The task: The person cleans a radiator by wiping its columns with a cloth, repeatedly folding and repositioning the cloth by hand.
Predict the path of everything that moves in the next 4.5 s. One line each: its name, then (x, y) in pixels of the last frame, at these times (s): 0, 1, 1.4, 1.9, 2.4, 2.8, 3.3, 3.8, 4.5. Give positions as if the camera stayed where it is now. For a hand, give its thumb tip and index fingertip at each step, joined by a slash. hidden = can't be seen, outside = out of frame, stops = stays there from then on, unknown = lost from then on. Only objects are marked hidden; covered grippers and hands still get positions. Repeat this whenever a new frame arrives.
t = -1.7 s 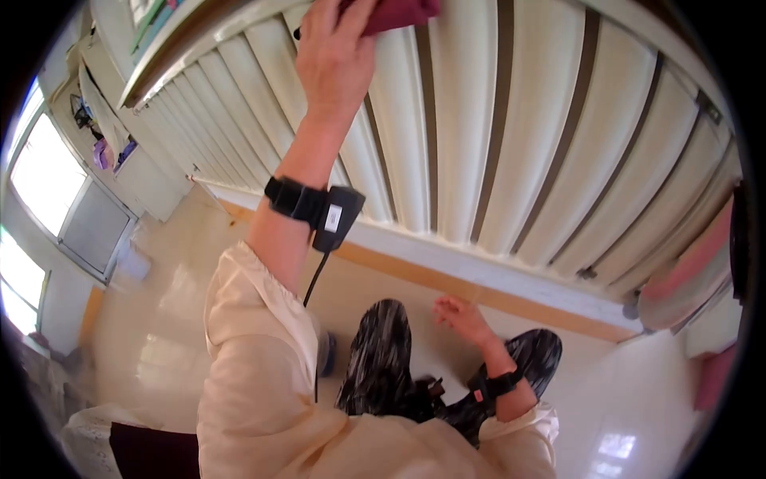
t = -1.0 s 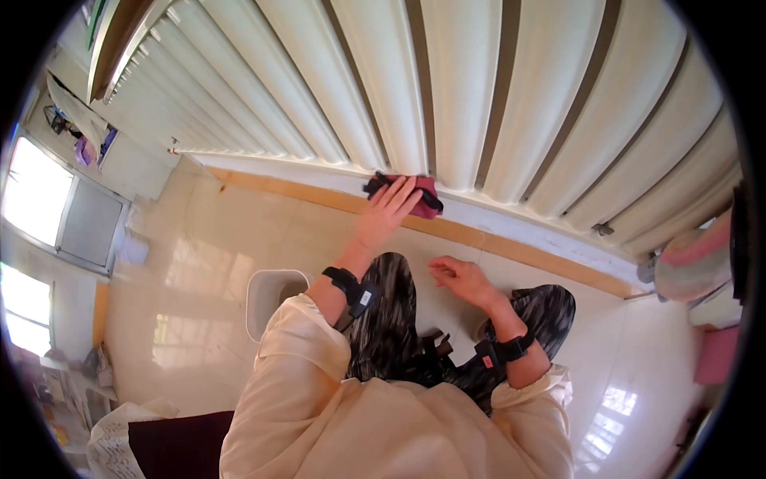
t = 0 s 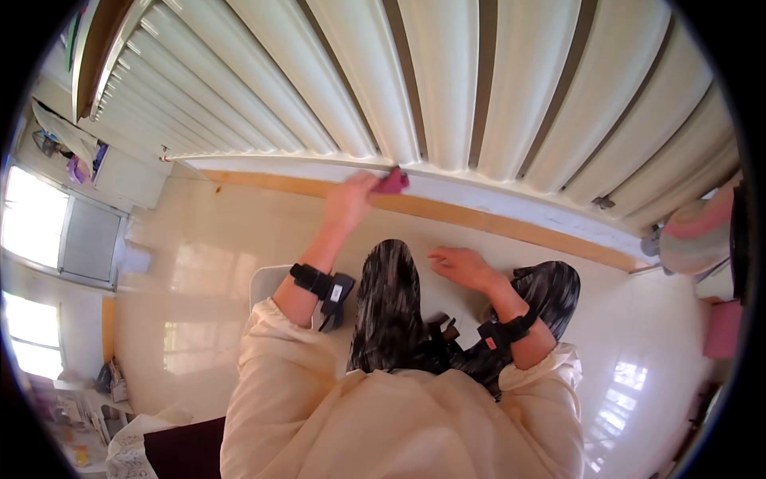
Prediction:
maroon and black cloth: (388, 182) outside outside outside (427, 147) (437, 180) outside (479, 191) (430, 22)
left hand: (369, 197)/(376, 183) (391, 282)/(382, 257) (387, 287)/(387, 269) (389, 292)/(394, 283) (394, 291)/(398, 283) stops

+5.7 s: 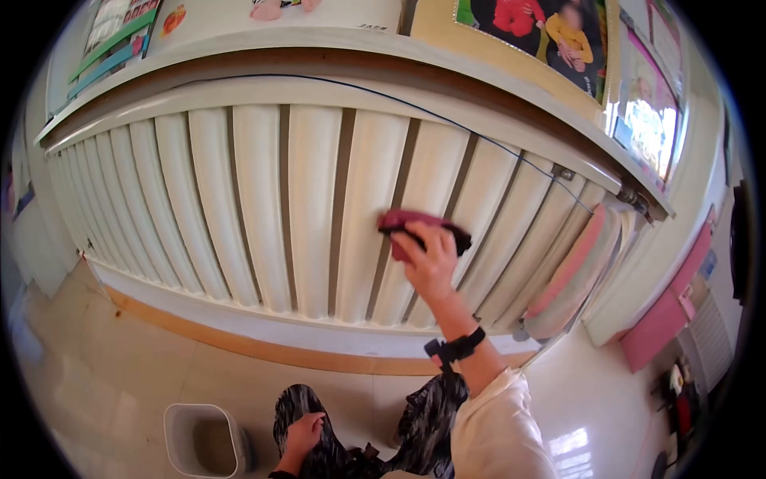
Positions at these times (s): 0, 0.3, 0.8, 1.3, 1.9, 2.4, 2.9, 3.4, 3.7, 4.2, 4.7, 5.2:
maroon and black cloth: (418, 231) (396, 303) (397, 304) (451, 224) (411, 326) (471, 174) (422, 289) (375, 338) (318, 324) (386, 334) (386, 401) (331, 401)
right hand: (413, 250)/(400, 234) (389, 318)/(379, 308) (408, 314)/(400, 308) (449, 241)/(440, 229) (404, 341)/(401, 338) (481, 192)/(474, 179) (417, 303)/(413, 297) (384, 341)/(375, 336) (314, 337)/(308, 330) (398, 339)/(388, 333) (384, 393)/(372, 382) (341, 388)/(337, 380)

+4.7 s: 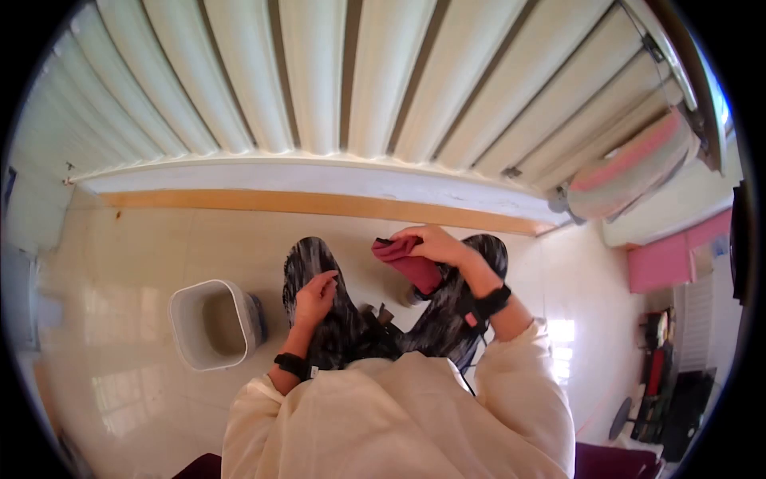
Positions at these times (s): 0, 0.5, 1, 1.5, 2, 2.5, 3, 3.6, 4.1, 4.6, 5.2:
maroon and black cloth: (409, 262) (345, 261) hidden outside outside (161, 6) (228, 147) (188, 17) (221, 96) (248, 178) outside
left hand: (335, 285)/(335, 273) (341, 258)/(344, 246) unknown
right hand: (408, 251)/(394, 236) (357, 245)/(351, 233) (423, 192)/(416, 187) (434, 194)/(428, 190) (429, 195)/(423, 191) (415, 191)/(408, 188) (402, 195)/(395, 191) (408, 198)/(402, 195) (409, 201)/(403, 197) (401, 205)/(396, 201) (404, 208)/(399, 205)

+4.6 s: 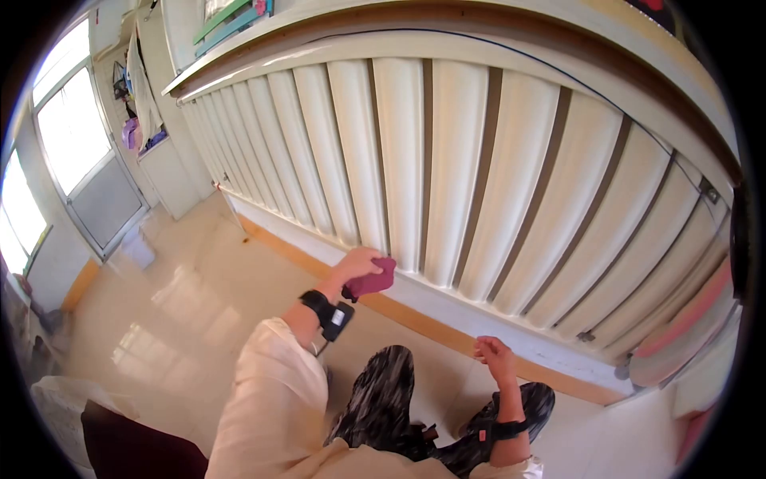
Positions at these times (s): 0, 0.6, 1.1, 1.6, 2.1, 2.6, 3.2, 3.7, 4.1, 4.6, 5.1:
maroon and black cloth: (372, 278) (388, 82) (410, 130) (406, 255) (396, 264) (372, 94) (392, 233) (401, 279) (432, 332) (469, 101) (468, 96)
left hand: (379, 260)/(381, 251) (384, 104)/(387, 74) (398, 147)/(416, 126) (400, 266)/(414, 252) (392, 270)/(402, 263) (362, 91)/(374, 65) (386, 246)/(392, 220) (396, 289)/(402, 268) (435, 325)/(442, 308) (471, 136)/(479, 98) (452, 119)/(479, 97)
right hand: (482, 344)/(480, 339) (483, 347)/(481, 343) (480, 348)/(477, 344) (474, 350)/(473, 344) (471, 355)/(471, 350) (472, 358)/(473, 352) (465, 356)/(465, 350) (460, 360)/(459, 352) (464, 362)/(464, 355) stops

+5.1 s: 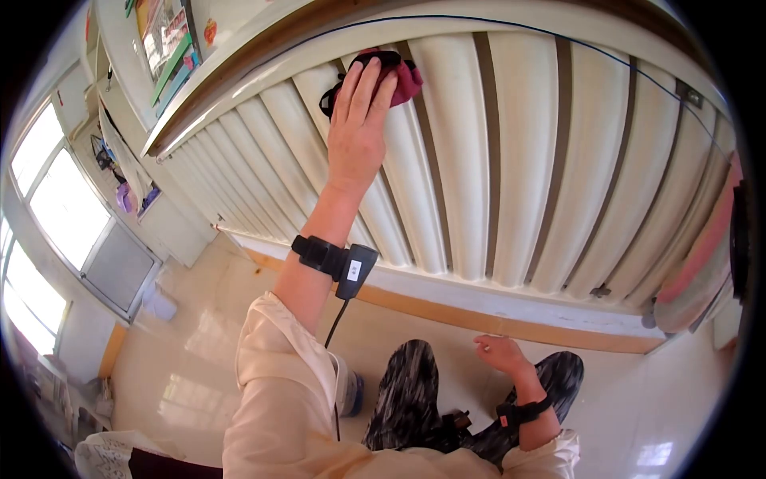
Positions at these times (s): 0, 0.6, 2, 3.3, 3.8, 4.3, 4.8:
maroon and black cloth: (381, 81) (352, 83) (387, 203) (454, 356) (433, 385) (449, 371) (454, 366)
left hand: (375, 110)/(391, 78) (342, 105)/(352, 74) (373, 209)/(371, 184) (450, 342)/(458, 341) (428, 369)/(441, 375) (441, 350)/(463, 357) (446, 352)/(460, 354)
right hand: (479, 349)/(476, 341) (478, 352)/(476, 342) (475, 356)/(473, 350) (473, 346)/(476, 326) (456, 369)/(461, 346) (447, 348)/(454, 336) (459, 333)/(466, 320)

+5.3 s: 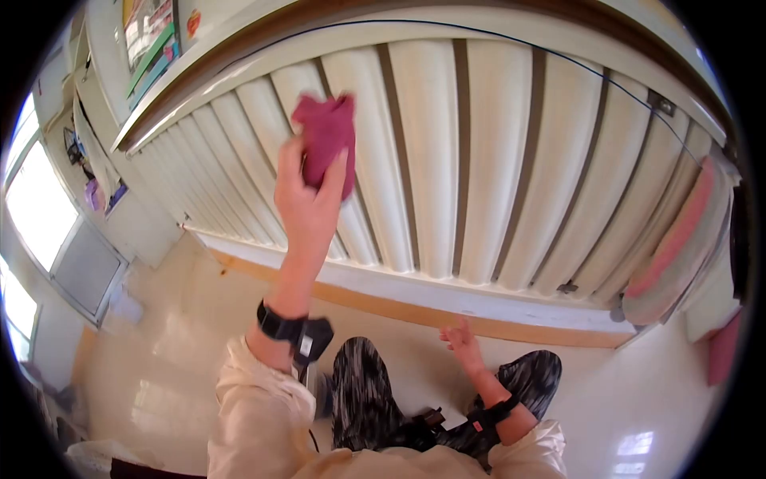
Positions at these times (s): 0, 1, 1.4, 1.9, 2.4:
maroon and black cloth: (327, 141) (504, 131) (472, 260) (484, 202) (563, 94)
left hand: (342, 155)/(326, 140) (497, 145)/(521, 134) (483, 275)/(496, 269) (484, 212)/(502, 203) (559, 107)/(576, 103)
right hand: (447, 331)/(457, 315) (434, 342)/(441, 323) (427, 352)/(436, 331) (431, 356)/(437, 336) (430, 360)/(432, 346)

